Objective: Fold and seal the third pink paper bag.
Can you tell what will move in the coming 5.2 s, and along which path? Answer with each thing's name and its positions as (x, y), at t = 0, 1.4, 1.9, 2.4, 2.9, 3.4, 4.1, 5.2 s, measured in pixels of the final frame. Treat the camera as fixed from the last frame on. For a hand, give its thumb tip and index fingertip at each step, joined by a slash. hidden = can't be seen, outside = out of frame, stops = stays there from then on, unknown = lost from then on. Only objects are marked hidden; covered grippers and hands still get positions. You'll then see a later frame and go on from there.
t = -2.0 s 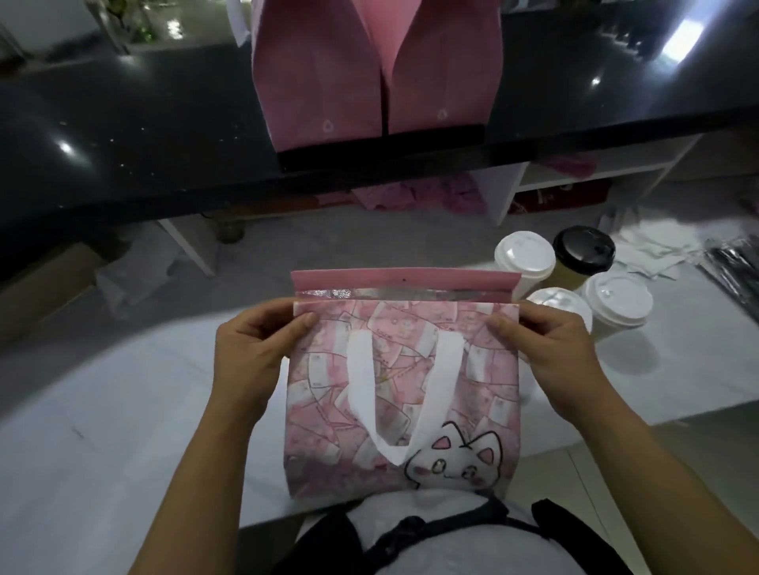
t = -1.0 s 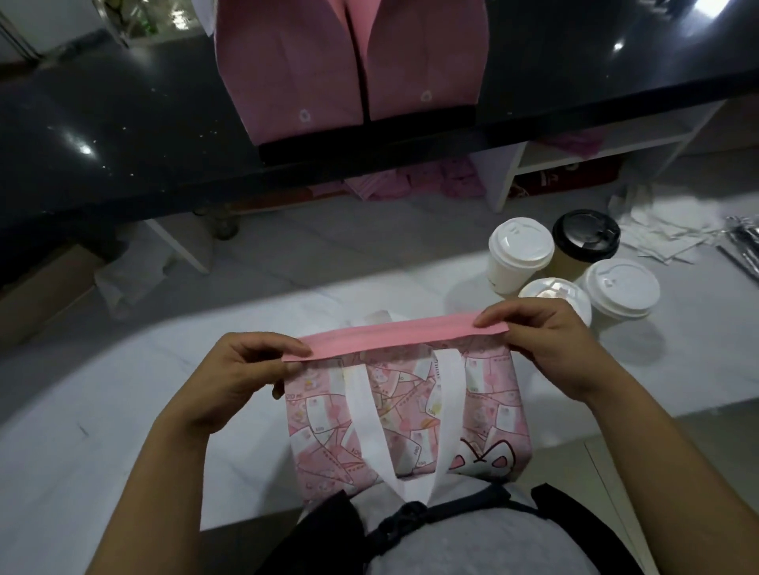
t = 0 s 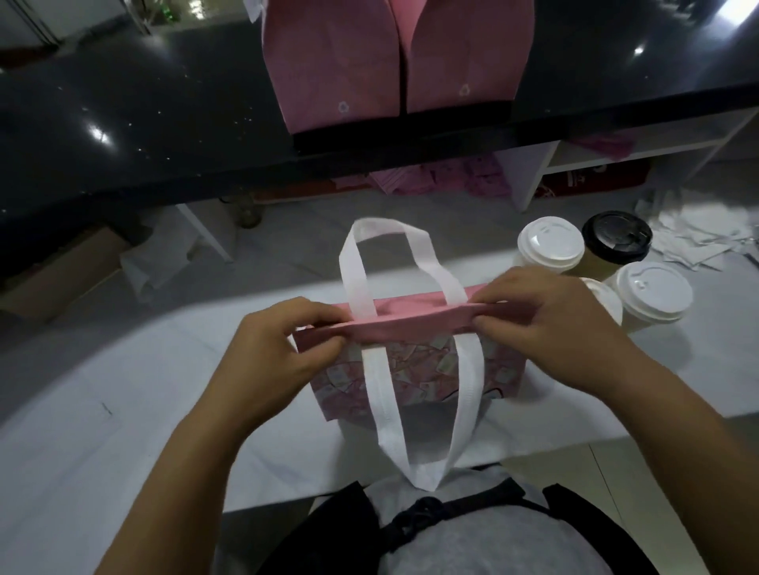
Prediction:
pink cat-print bag with white handles: (415, 358) (409, 361) (391, 356) (393, 335) (396, 345) (397, 329) (367, 348) (359, 377)
left hand: (343, 336)/(358, 322) (322, 326)/(340, 312) (281, 308)/(297, 290) (346, 432)/(342, 409) (350, 501)/(327, 409) (339, 423)/(333, 398) (258, 389)/(258, 372) (260, 405)/(264, 403)
right hand: (474, 321)/(464, 308) (483, 307)/(475, 305) (488, 312)/(487, 319) (458, 327)/(454, 284) (486, 434)/(471, 391) (451, 430)/(448, 450) (353, 493)/(373, 512) (447, 436)/(451, 417)

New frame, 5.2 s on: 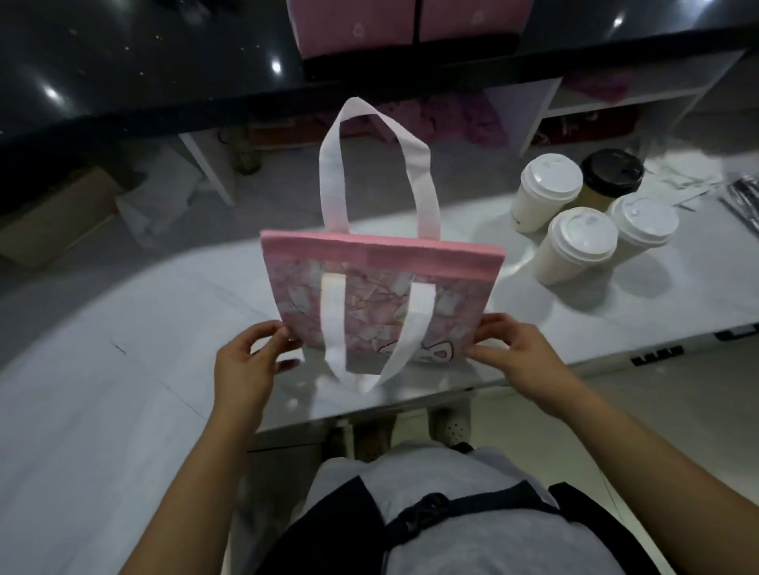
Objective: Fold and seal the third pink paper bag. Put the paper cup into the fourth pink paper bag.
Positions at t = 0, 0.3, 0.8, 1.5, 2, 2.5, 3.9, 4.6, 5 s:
pink cat-print bag with white handles: (379, 299) (372, 278) (371, 278) (471, 208) (674, 9) outside outside stops
left hand: (282, 330)/(287, 327) (273, 312)/(260, 288) (323, 302)/(335, 298) (388, 228)/(432, 242) outside outside (581, 126)/(558, 112) (439, 348)/(396, 331) outside/(137, 535)
right hand: (463, 349)/(465, 333) (514, 292)/(502, 297) (424, 259)/(402, 270) (552, 219)/(513, 207) outside outside outside (513, 296)/(459, 258) (331, 472)/(287, 429)

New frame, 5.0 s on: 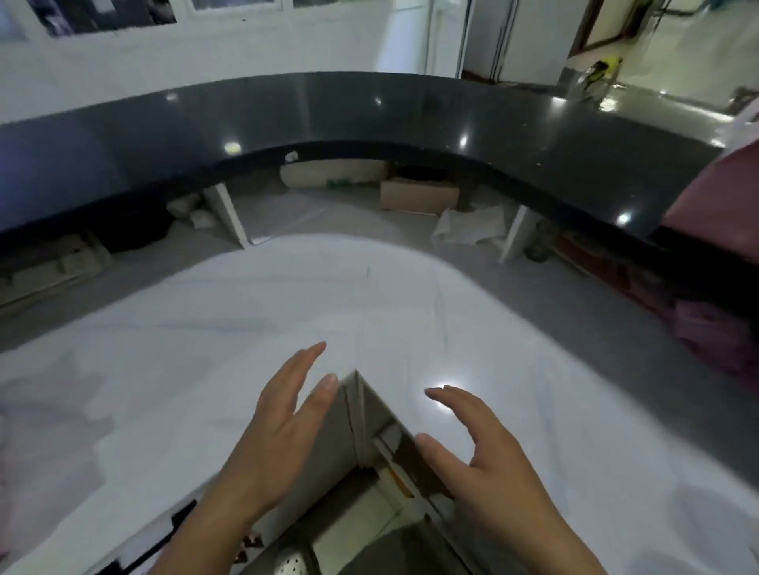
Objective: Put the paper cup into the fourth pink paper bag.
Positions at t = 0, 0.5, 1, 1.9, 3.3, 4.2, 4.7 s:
pink cat-print bag with white handles: hidden outside outside outside outside outside (750, 504)
left hand: (328, 377)/(330, 339) outside outside outside outside outside (697, 430)/(756, 405)
right hand: (417, 438)/(422, 389) (62, 407)/(55, 365) outside (84, 343)/(59, 336) outside outside outside

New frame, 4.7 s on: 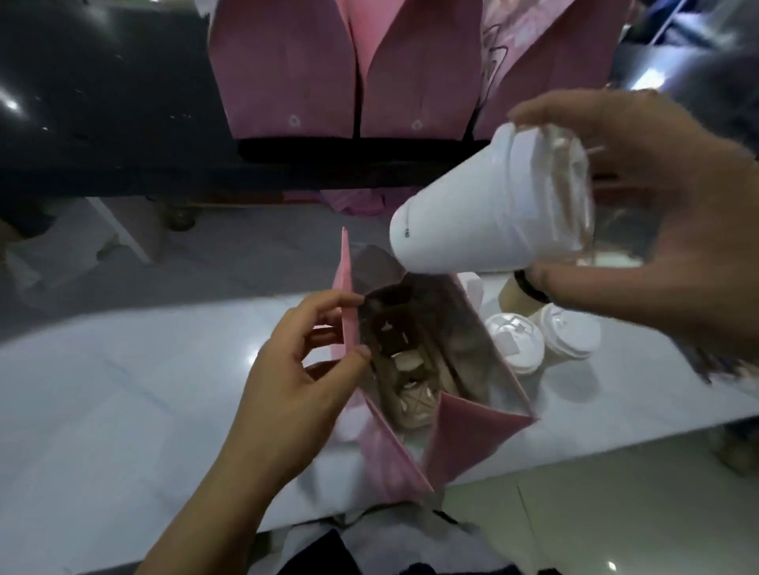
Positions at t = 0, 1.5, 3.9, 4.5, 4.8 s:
pink cat-print bag with white handles: (421, 373) (344, 392) (390, 371) (386, 331) (390, 328)
white paper cup with white lid: (492, 202) (378, 414) (381, 368) stops
white paper cup with white lid: (512, 344) (512, 344) (512, 344) (504, 340) (525, 235)
left hand: (363, 350)/(372, 305) (251, 393)/(255, 336) (310, 326)/(323, 305) (315, 300)/(338, 282) (320, 293)/(339, 278)
right hand: (531, 278)/(516, 121) (395, 439)/(373, 362) (544, 347)/(527, 300) (518, 364)/(479, 305) (528, 274)/(502, 195)

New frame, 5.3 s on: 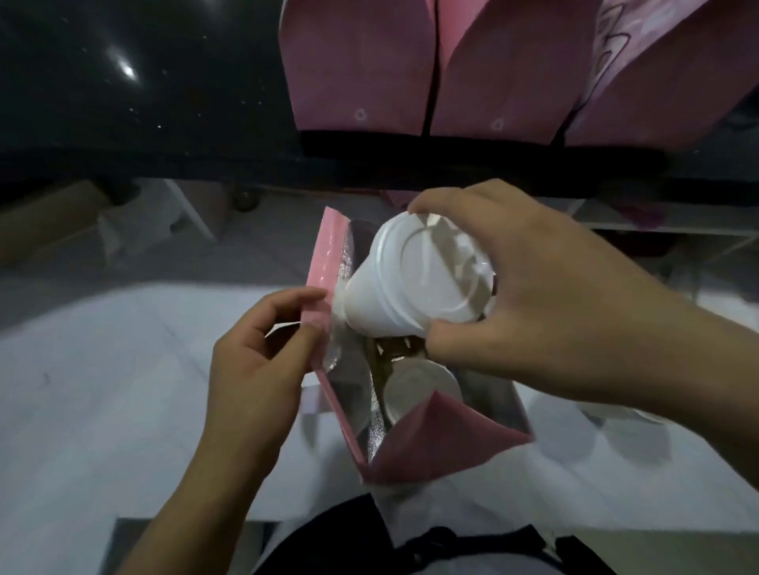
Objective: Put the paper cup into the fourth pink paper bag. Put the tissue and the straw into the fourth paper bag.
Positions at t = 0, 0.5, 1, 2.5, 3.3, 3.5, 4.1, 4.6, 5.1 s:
pink cat-print bag with white handles: (409, 362) (419, 351) (417, 348) (393, 353) stops
white paper cup with white lid: (415, 279) (391, 311) (384, 324) (403, 330) (403, 330) (403, 330) hidden hidden hidden
left hand: (315, 317)/(329, 299) (298, 312)/(304, 284) (280, 311)/(283, 292) (375, 356)/(359, 294) outside outside outside outside outside
right hand: (424, 345)/(397, 213) (395, 331)/(389, 280) (387, 337)/(379, 291) (503, 312)/(495, 293) outside outside outside outside outside

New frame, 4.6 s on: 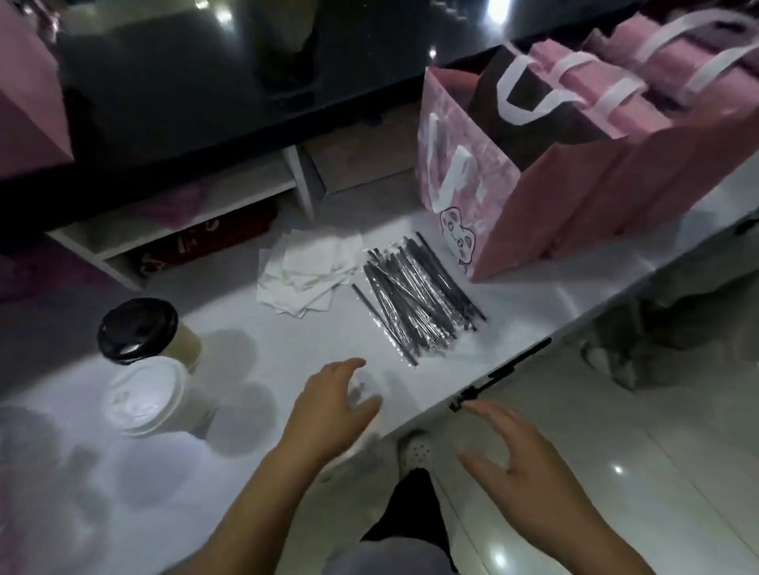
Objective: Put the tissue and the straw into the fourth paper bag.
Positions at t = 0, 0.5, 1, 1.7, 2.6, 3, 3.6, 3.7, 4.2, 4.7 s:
pair of wrapped black straws: hidden hidden (367, 325) (464, 306) (419, 286) (441, 275) (449, 268) (445, 262) (442, 271) (445, 296)
white paper tissue: hidden hidden hidden hidden hidden (297, 260) (300, 293) (296, 301) (259, 352) (424, 306)
left hand: (381, 390)/(367, 354) (392, 329)/(384, 302) (388, 342)/(378, 338) (462, 321)/(460, 310) (418, 303)/(412, 288) (308, 253)/(280, 243) (284, 292)/(285, 287) (273, 310)/(273, 308) (262, 340)/(264, 343) (406, 319)/(396, 311)
right hand: (458, 442)/(457, 400) (478, 350)/(467, 325) (477, 323)/(465, 312) (453, 274)/(452, 293) (413, 264)/(414, 277) (438, 277)/(436, 275) (448, 266)/(443, 265) (444, 264)/(437, 261) (440, 273)/(431, 264) (443, 308)/(434, 301)

